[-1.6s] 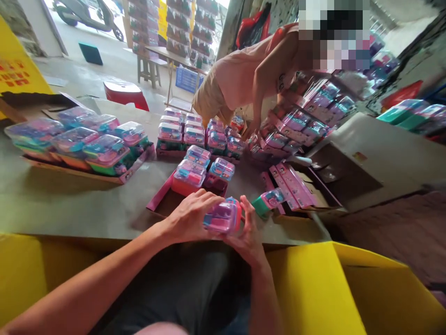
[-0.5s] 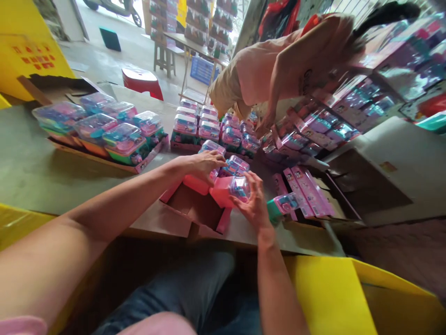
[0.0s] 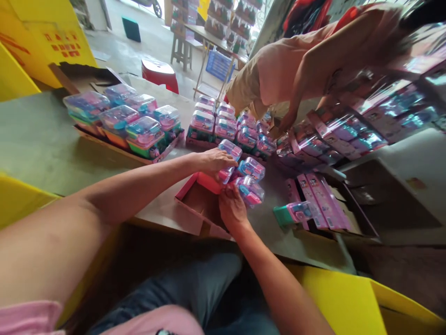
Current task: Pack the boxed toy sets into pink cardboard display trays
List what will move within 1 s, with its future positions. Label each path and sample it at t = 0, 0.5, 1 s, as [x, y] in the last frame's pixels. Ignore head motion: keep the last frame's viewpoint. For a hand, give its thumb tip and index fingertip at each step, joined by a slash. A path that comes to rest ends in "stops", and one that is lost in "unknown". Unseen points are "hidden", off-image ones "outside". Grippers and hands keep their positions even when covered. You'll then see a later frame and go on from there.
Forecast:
right hand: [223, 201]/[219, 192] [226, 207]/[215, 199] [230, 199]/[233, 187]

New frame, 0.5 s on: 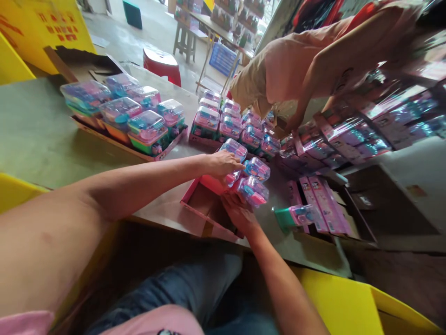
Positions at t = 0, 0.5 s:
right hand: [228, 208]/[218, 199] [233, 200]/[237, 188]

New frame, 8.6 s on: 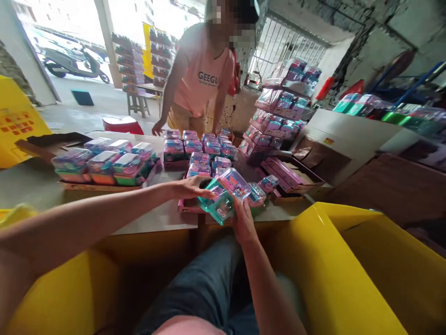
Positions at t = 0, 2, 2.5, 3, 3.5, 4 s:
toy set with green base: [224, 195] [217, 226] [219, 212] [217, 219] [208, 240] [210, 208]
left hand: [214, 195]/[215, 191] [215, 212]/[222, 223] [201, 206]/[209, 205] [212, 232]/[208, 204] [204, 266]/[216, 242] [207, 221]/[209, 196]
right hand: [235, 198]/[231, 191] [236, 244]/[224, 207] [229, 226]/[231, 202] [222, 232]/[227, 210] [202, 256]/[213, 218] [217, 221]/[222, 192]

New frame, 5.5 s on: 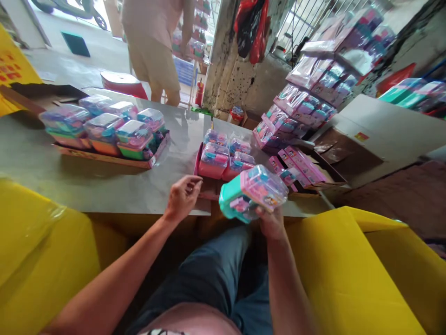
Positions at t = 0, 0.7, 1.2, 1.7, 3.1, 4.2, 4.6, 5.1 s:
toy set with green base: [252, 195] [224, 183] [211, 178] [214, 182] stops
toy set with green base: hidden hidden hidden hidden [277, 226] [246, 184] stops
pink cardboard display tray: [213, 184] [220, 193] [218, 194] hidden [218, 196] stops
left hand: [205, 185]/[204, 182] [193, 189]/[195, 176] [202, 199]/[204, 182] unknown

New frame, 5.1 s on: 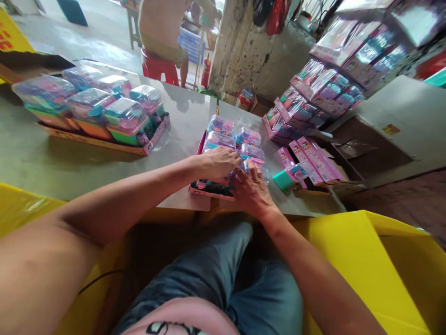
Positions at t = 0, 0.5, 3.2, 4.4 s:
pink cardboard display tray: [217, 191] [222, 188] [208, 102] [208, 102]
pink cardboard display tray: hidden hidden [328, 148] [264, 158]
left hand: [227, 180]/[235, 164] [239, 144]/[235, 128] [219, 161]/[215, 156] unknown
right hand: [232, 189]/[229, 177] [242, 145]/[248, 137] [333, 151]/[333, 150] [234, 211]/[235, 213]

